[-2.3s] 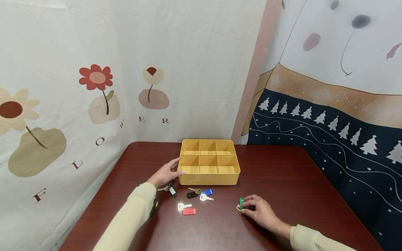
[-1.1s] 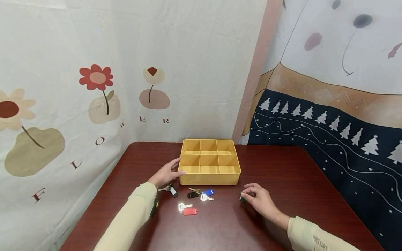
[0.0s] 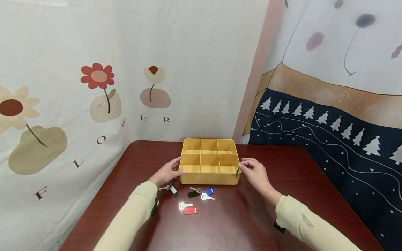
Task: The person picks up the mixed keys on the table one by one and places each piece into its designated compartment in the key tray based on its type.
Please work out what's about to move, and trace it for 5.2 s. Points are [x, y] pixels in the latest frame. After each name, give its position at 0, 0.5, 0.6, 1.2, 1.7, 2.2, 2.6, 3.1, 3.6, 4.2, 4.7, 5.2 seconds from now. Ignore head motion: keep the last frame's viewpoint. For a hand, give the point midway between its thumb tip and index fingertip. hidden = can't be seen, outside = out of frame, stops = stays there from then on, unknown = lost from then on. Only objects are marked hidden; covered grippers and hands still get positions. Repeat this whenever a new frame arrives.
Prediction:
key with green tag: [237, 172] [234, 162] [234, 161] [230, 160] [225, 171] stops
right hand: [233, 166] [231, 156] [230, 154] [226, 153] [224, 154] [224, 154] [221, 156] [217, 161] [211, 170] [204, 189] [199, 193] [197, 193]

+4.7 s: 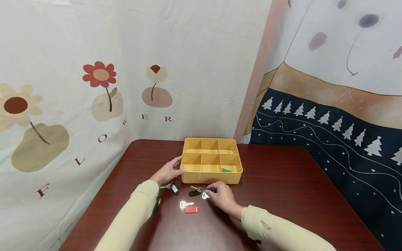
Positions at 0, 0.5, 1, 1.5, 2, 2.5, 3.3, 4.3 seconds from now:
key with blue tag: [209, 193] [209, 191] [209, 191] [211, 189] [209, 186] [208, 183] [210, 169] [211, 159]
right hand: [200, 192] [199, 192] [199, 193] [202, 191] [205, 185] [205, 178] [206, 163] [207, 153]

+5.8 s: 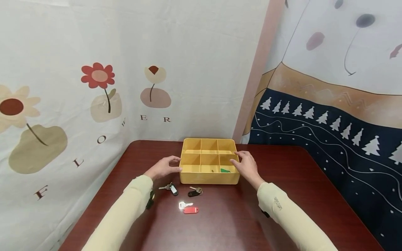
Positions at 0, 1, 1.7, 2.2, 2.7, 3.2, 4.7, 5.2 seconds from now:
key with white-labelled black tag: [173, 189] [173, 189] [173, 189] [173, 189] [173, 189] [173, 189] [175, 167] [175, 156]
left hand: [175, 165] [166, 167] [163, 174] [164, 180] [165, 182] [164, 185] [166, 162] [169, 150]

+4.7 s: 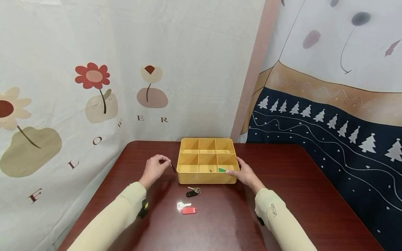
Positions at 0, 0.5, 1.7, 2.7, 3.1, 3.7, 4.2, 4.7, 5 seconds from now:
key with white-labelled black tag: [173, 167] [173, 156] [189, 139] [191, 141] hidden hidden hidden hidden hidden
left hand: [164, 162] [167, 151] [184, 132] [185, 134] [185, 133] [182, 132] [180, 135] [176, 146] [174, 156]

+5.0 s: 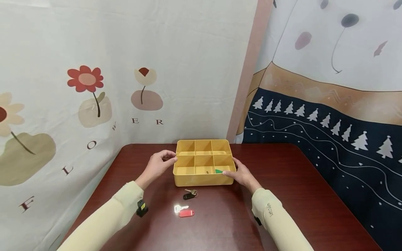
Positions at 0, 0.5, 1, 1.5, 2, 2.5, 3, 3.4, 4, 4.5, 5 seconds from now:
brass key with black tag: [190, 195] [190, 195] [190, 195] [193, 193] [193, 194] [193, 194] [192, 195] [192, 195] [188, 190] [191, 189] [191, 180]
left hand: [171, 158] [178, 176] [186, 192] [189, 195] [190, 196] [192, 196] [191, 198] [191, 199] [189, 193] [187, 185] [186, 176]

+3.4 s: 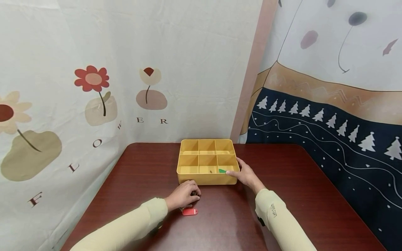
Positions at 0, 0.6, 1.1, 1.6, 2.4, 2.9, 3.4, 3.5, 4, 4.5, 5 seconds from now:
brass key with black tag: [195, 195] [192, 189] [194, 188] [194, 179] [192, 162] [190, 154] [187, 147] [187, 146] [191, 143] [191, 143] [192, 153]
left hand: [194, 198] [192, 192] [191, 184] [189, 175] [186, 157] [184, 148] [182, 141] [182, 140] [185, 137] stops

